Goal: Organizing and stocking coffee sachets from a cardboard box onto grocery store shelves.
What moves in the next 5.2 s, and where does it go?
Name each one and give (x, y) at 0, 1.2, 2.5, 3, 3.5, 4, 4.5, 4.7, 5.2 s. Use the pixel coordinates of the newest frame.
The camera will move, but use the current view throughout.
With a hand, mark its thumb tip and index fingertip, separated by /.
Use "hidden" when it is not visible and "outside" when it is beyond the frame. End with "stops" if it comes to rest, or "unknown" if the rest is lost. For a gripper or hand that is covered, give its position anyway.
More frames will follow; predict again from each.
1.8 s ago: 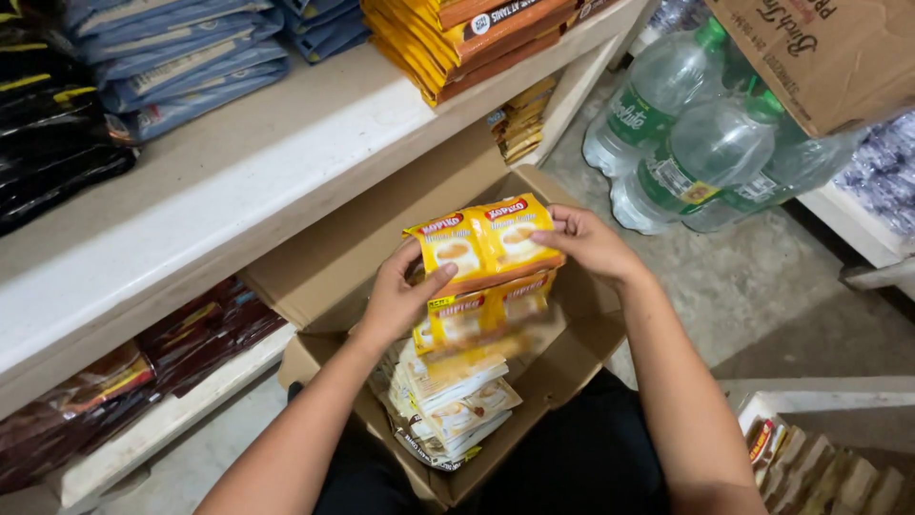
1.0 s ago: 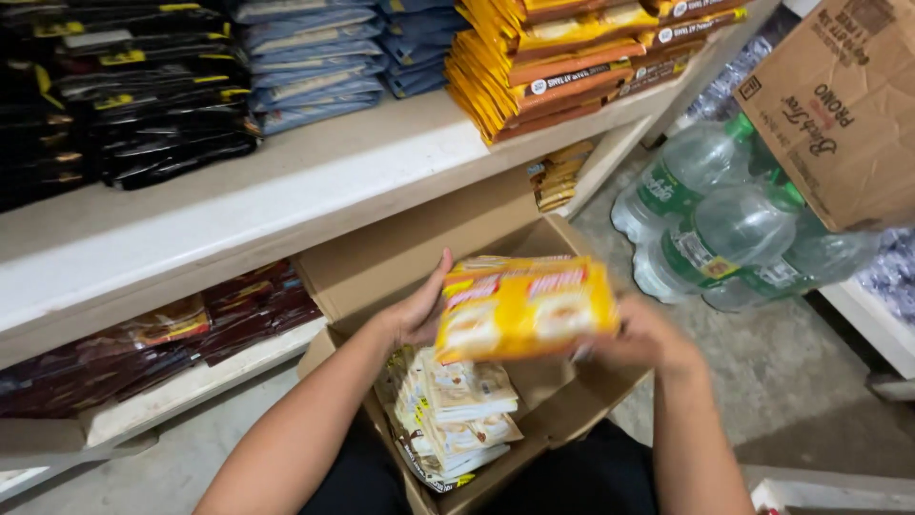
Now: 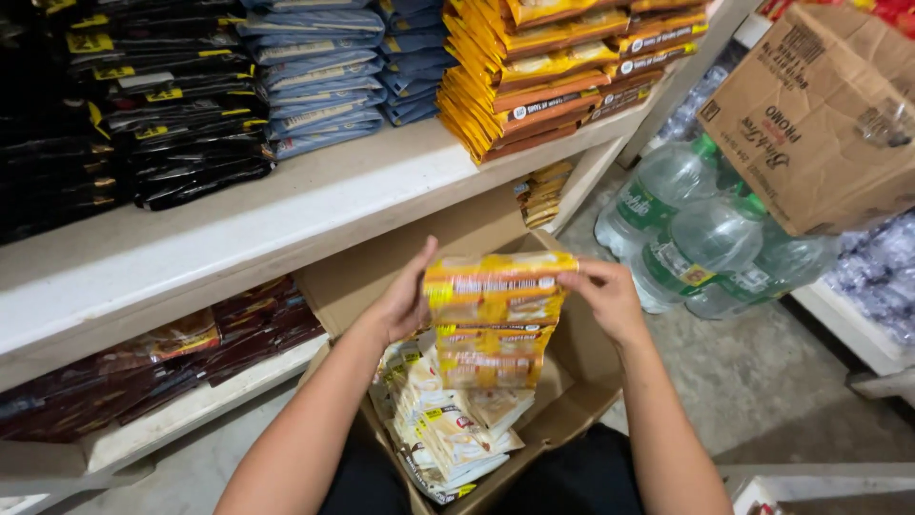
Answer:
yellow Kopiko coffee sachet strips: (495, 315) (576, 225) (518, 255) (528, 257) (552, 245) (551, 248) (523, 284) (509, 287) (518, 276)
left hand: (434, 247)/(468, 268) (618, 158)/(622, 126) (474, 232)/(472, 220) (480, 233)/(474, 226) (497, 260)/(496, 241) (504, 273)/(505, 247) (495, 266)/(487, 243) (480, 250)/(470, 224) (478, 239)/(444, 209)
right hand: (564, 274)/(557, 266) (700, 181)/(748, 167) (561, 257)/(570, 219) (567, 252)/(572, 224) (593, 243)/(603, 214) (620, 230)/(631, 196) (622, 255)/(585, 251) (595, 304)/(584, 257) (542, 272)/(558, 237)

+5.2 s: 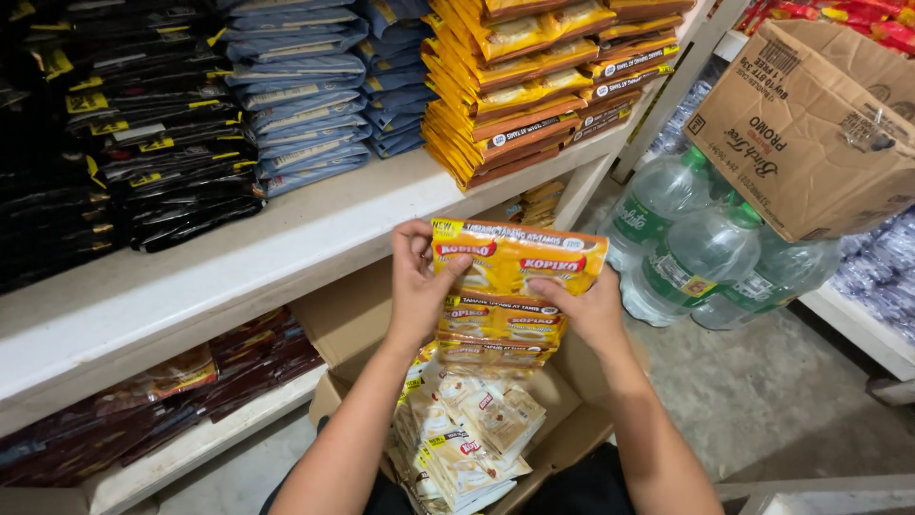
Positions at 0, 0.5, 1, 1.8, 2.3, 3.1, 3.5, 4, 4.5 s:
yellow Kopiko coffee sachet strips: (510, 290) (557, 271) (508, 299) (511, 276) (543, 272) (529, 281) (523, 292) (510, 283) (497, 264)
left hand: (467, 257)/(433, 230) (491, 282)/(491, 269) (462, 264)/(478, 263) (448, 252)/(458, 230) (488, 316)/(487, 275) (479, 299)/(471, 236) (483, 291)/(465, 237) (473, 271)/(455, 229) (460, 257)/(443, 221)
right hand: (534, 285)/(549, 249) (603, 242)/(625, 219) (547, 296)/(555, 272) (612, 255)/(559, 248) (603, 260)/(623, 211) (580, 281)/(569, 238) (626, 262)/(599, 243) (548, 280)/(559, 236) (547, 299)/(541, 268)

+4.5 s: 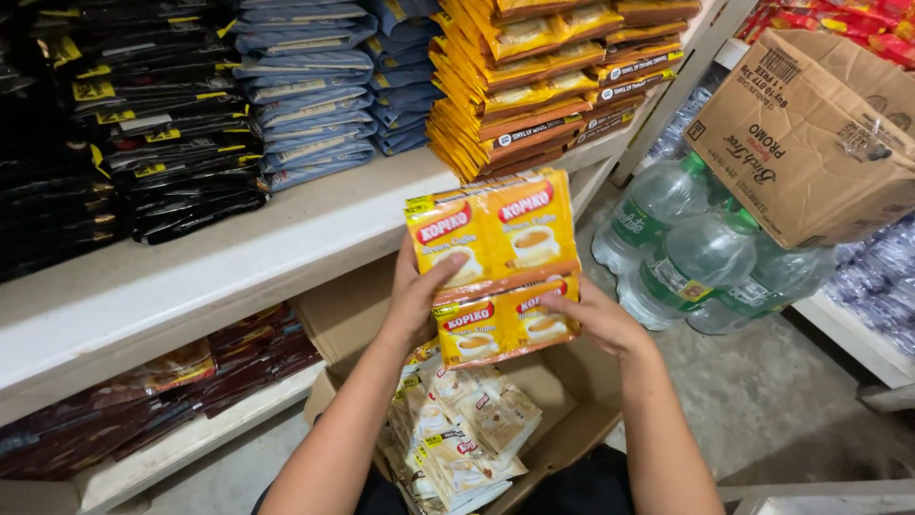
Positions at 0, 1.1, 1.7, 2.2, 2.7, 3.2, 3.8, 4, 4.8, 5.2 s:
yellow Kopiko coffee sachet strips: (496, 265) (536, 271) (605, 295) (505, 253) (515, 278) (523, 274) (556, 273) (548, 269) (577, 297) (542, 286)
left hand: (460, 257)/(444, 221) (494, 289)/(477, 254) (490, 274)/(499, 259) (441, 264)/(462, 259) (473, 260)/(471, 249) (446, 246)/(484, 249) (488, 280)/(497, 272) (477, 277)/(487, 257) (480, 270)/(520, 262) (515, 305)/(485, 265)
right hand: (544, 301)/(539, 270) (591, 253)/(597, 237) (570, 243)/(563, 229) (543, 251)/(549, 226) (605, 277)/(600, 240) (579, 295)/(572, 262) (606, 265)/(611, 224) (600, 253)/(601, 235) (640, 299)/(628, 282) (653, 311)/(615, 287)

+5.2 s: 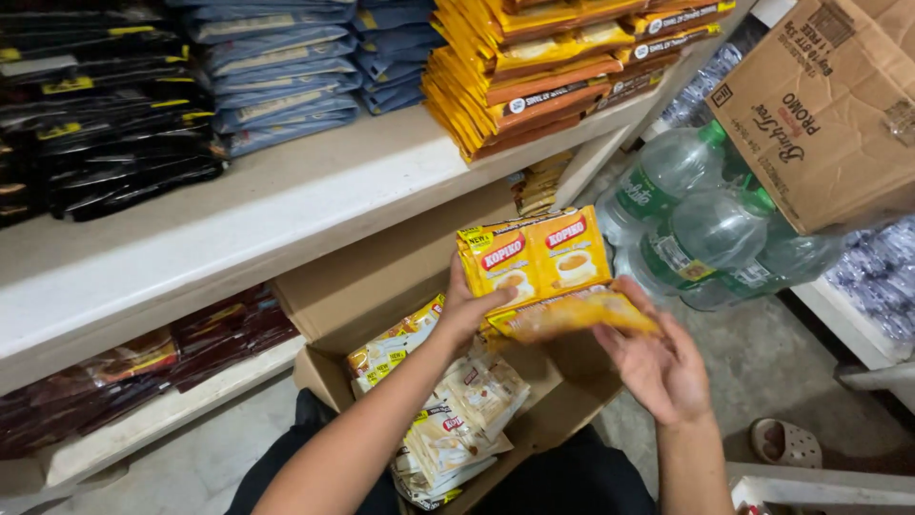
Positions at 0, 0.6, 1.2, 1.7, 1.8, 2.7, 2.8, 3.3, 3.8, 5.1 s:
yellow Kopiko coffee sachet strips: (543, 275) (516, 301) (488, 290) (388, 167) (374, 135) (384, 111) (380, 111) (380, 122) stops
left hand: (513, 293)/(482, 246) (466, 295)/(475, 283) (450, 298)/(408, 252) (300, 163)/(298, 128) (286, 123)/(286, 98) (353, 132)/(313, 73) (357, 139)/(319, 79) (375, 203)/(306, 93) (350, 227)/(359, 122) (382, 237)/(312, 112)
right hand: (664, 314)/(623, 281) (567, 278)/(555, 271) (554, 287)/(551, 239) (490, 181)/(529, 106) (433, 202)/(489, 98) (446, 164)/(397, 93) (448, 153)/(395, 95) (463, 142)/(416, 84) (454, 141)/(415, 83) (465, 162)/(426, 95)

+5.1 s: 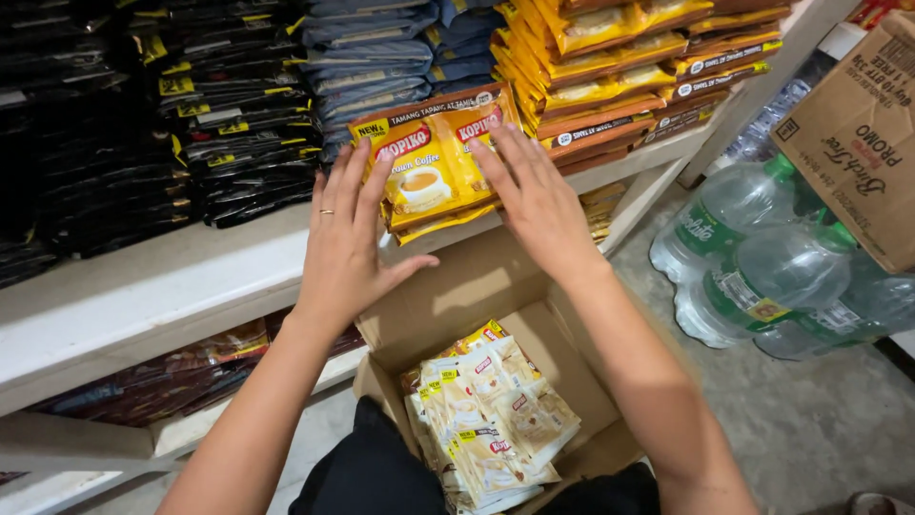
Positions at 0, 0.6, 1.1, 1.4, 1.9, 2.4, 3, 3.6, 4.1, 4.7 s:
yellow Kopiko coffee sachet strips: (439, 160) (435, 137) (424, 135) (434, 147) (434, 149) (435, 148) (421, 159) stops
yellow Kopiko coffee sachet strips: (475, 339) (475, 339) (475, 339) (475, 339) (475, 339) (475, 339) (475, 339) (458, 341) (533, 323) (649, 289)
left hand: (434, 261)/(383, 158) (425, 194)/(401, 122) (410, 178)/(388, 131) (404, 168)/(378, 118) (396, 171)/(374, 127) (417, 182)/(348, 124) (384, 422)/(358, 393) (401, 388)/(393, 364) (417, 375)/(397, 344) (527, 443)/(508, 367)
right hand: (511, 197)/(477, 141) (467, 166)/(465, 106) (455, 155)/(455, 108) (453, 150)/(452, 103) (461, 155)/(459, 107) (469, 178)/(468, 119) (482, 323)/(489, 315) (481, 339)/(492, 330) (546, 292)/(557, 261) (809, 278)/(759, 224)

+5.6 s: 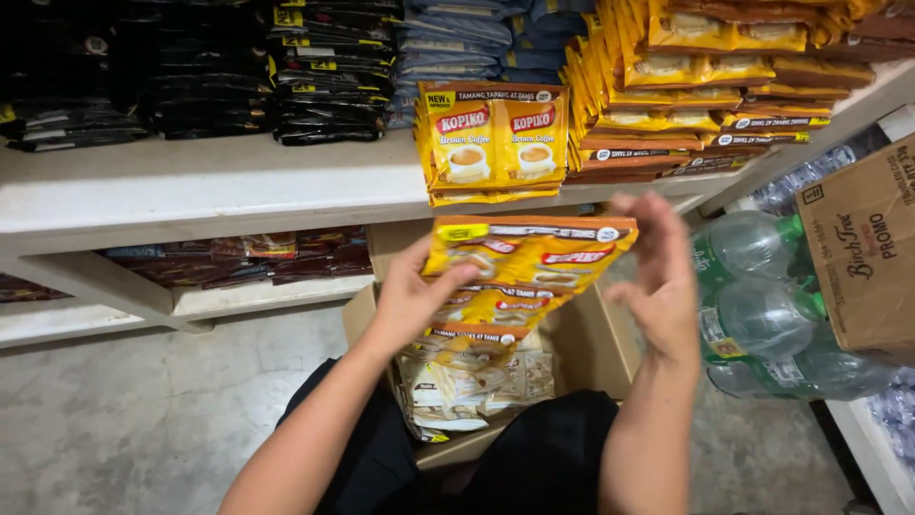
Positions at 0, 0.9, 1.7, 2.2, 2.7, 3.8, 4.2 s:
yellow Kopiko coffee sachet strips: (515, 283) (535, 313) (489, 277) (487, 257) (511, 256) (488, 276) (454, 271)
left hand: (474, 269)/(476, 242) (450, 317)/(483, 281) (477, 238)/(513, 221) (496, 248)/(482, 201) (478, 280)/(476, 244) (415, 286)/(423, 257) (421, 292)/(403, 248)
right hand: (581, 284)/(630, 208) (593, 298)/(590, 282) (630, 309)/(629, 239) (568, 271)/(617, 227) (562, 278)/(604, 236) (542, 272)/(548, 262) (568, 307)/(539, 293)

